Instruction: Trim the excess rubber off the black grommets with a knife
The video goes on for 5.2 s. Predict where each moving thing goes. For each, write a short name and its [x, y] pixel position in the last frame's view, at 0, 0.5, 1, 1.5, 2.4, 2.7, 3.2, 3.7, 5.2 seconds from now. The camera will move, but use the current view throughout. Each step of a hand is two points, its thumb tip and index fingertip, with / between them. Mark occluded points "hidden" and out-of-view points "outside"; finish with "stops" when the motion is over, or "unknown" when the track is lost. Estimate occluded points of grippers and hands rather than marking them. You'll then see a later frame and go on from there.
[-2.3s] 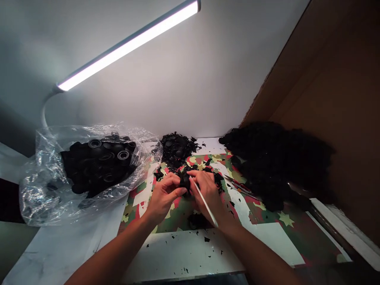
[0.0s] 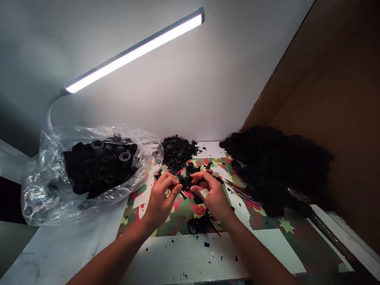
white-handled knife: [204, 193] [200, 188] [208, 189] [179, 218] [208, 180] [207, 182] [190, 204] [208, 184] [191, 198]
black rubber grommet: [186, 184] [182, 185] [185, 187] [177, 190] [185, 190] [184, 188] [183, 186] [182, 187] [179, 196]
left hand: [181, 183]/[179, 191] [189, 192]/[185, 180] [185, 191]/[182, 184] [184, 195]/[183, 194] [185, 193]/[183, 185] [185, 192]/[184, 182] [186, 191]/[183, 180] [181, 187]/[180, 183] [185, 195]/[179, 201]
right hand: [194, 183]/[191, 178] [187, 185]/[192, 193] [189, 185]/[192, 197] [185, 193]/[179, 197] [189, 187]/[189, 194] [190, 184]/[190, 195] [185, 192]/[187, 199] [187, 185]/[187, 195] [185, 192]/[180, 193]

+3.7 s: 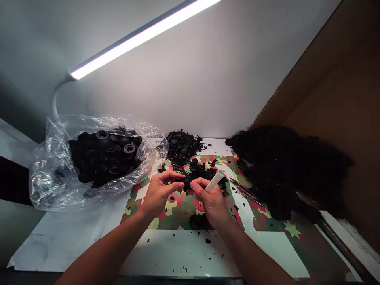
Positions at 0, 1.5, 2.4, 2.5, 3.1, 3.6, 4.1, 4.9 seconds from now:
white-handled knife: [213, 183] [194, 195] [206, 178] [210, 174] [214, 214] [205, 210] [223, 188] [218, 187]
black rubber grommet: [186, 184] [182, 192] [182, 198] [182, 198] [178, 194] [182, 199] [186, 194] [185, 185]
left hand: [186, 184]/[184, 179] [188, 192]/[182, 197] [189, 199]/[180, 202] [188, 198]/[180, 202] [186, 194]/[176, 196] [189, 200]/[180, 202] [188, 200]/[187, 190] [189, 191]/[185, 182]
right hand: [192, 182]/[191, 193] [189, 189]/[184, 189] [203, 178]/[204, 183] [206, 176]/[202, 181] [189, 196]/[189, 199] [192, 186]/[188, 188] [205, 176]/[209, 184] [194, 183]/[196, 191]

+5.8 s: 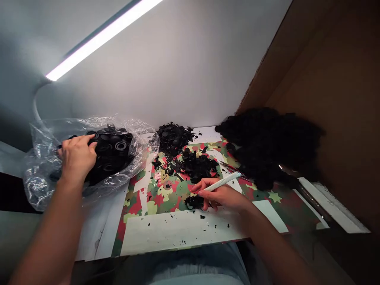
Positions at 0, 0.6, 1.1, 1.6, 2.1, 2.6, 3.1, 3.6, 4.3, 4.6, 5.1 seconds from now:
white-handled knife: [220, 183] [248, 170] [217, 170] [214, 181] [215, 165] [215, 176] [219, 173] [185, 195] [217, 159] [194, 186] [202, 161]
black rubber grommet: hidden [199, 168] [186, 167] [183, 168] [181, 167] [185, 172] [185, 173] [180, 175] [181, 179] [180, 178] [184, 179]
left hand: [98, 140]/[94, 136] [202, 177]/[201, 170] [183, 166]/[185, 166] [187, 172]/[182, 158] [184, 173]/[181, 157] [187, 177]/[184, 164] [183, 173]/[182, 168] [186, 176]/[185, 173] [186, 177]/[183, 177] [187, 177]/[184, 175] [187, 181]/[185, 177]
right hand: [198, 191]/[205, 197] [219, 164]/[224, 171] [192, 164]/[195, 171] [190, 169]/[191, 173] [204, 161]/[206, 166] [191, 168]/[191, 174] [193, 168]/[194, 173] [186, 171]/[184, 178] [197, 160]/[198, 170] [187, 172]/[185, 175] [186, 170]/[190, 174]

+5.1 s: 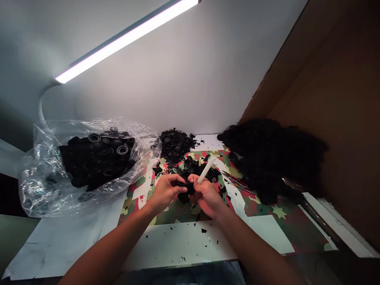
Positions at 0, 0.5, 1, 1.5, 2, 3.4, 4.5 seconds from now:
white-handled knife: [205, 170] [204, 175] [216, 168] [221, 197] [214, 198] [228, 179] [220, 186]
black rubber grommet: [186, 188] [181, 176] [183, 179] [185, 178] [184, 180] [178, 172] [178, 177]
left hand: [189, 190]/[187, 187] [180, 177]/[179, 167] [187, 184]/[185, 168] [184, 179]/[183, 172] [186, 181]/[184, 175] [176, 174]/[175, 163] [184, 180]/[180, 171]
right hand: [189, 179]/[193, 183] [202, 173]/[201, 175] [203, 164]/[198, 177] [195, 177]/[197, 179] [190, 182]/[190, 187] [206, 175]/[213, 182] [189, 175]/[190, 182]

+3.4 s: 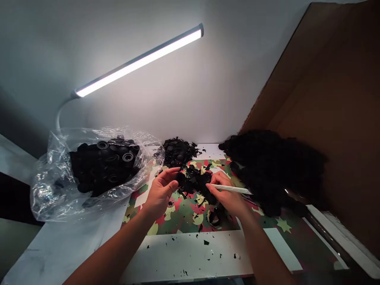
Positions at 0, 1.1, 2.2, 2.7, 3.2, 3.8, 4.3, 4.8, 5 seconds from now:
white-handled knife: [229, 188] [221, 194] [220, 185] [215, 185] [208, 182] [209, 167] [193, 185] [219, 172] [215, 176]
black rubber grommet: [180, 180] [181, 184] [183, 182] [184, 186] [184, 186] [186, 192] stops
left hand: [179, 181]/[178, 170] [186, 187]/[183, 179] [181, 188]/[182, 166] [188, 190]/[185, 177] [185, 187]/[182, 183] [189, 198]/[188, 192] [191, 195]/[188, 194] [189, 196]/[190, 192] [187, 193]/[188, 188]
right hand: [208, 184]/[215, 191] [192, 182]/[192, 190] [193, 179]/[198, 187] [196, 183]/[192, 184] [187, 184]/[191, 193] [202, 173]/[201, 177] [196, 187]/[193, 191] [212, 174]/[212, 177] [210, 176]/[209, 182]

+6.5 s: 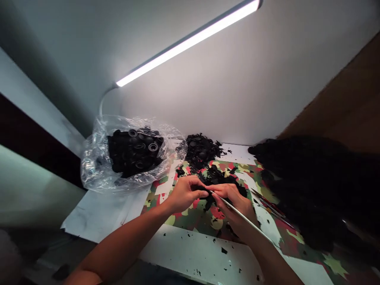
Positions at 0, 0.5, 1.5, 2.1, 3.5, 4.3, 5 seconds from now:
white-handled knife: [240, 215] [257, 218] [284, 215] [248, 214] [215, 195] [210, 210] [232, 178]
black rubber grommet: hidden hidden [215, 166] [205, 178] [208, 180] [205, 191] [210, 196]
left hand: [210, 193]/[207, 193] [144, 148]/[150, 143] [220, 171]/[216, 173] [210, 183]/[209, 178] [206, 183]/[200, 176] [208, 192]/[211, 193] [212, 198]/[214, 194]
right hand: [215, 195]/[208, 192] [233, 199]/[232, 203] [251, 190]/[250, 197] [223, 188]/[221, 193] [220, 187]/[218, 189] [214, 193]/[212, 199] [227, 180]/[227, 188]

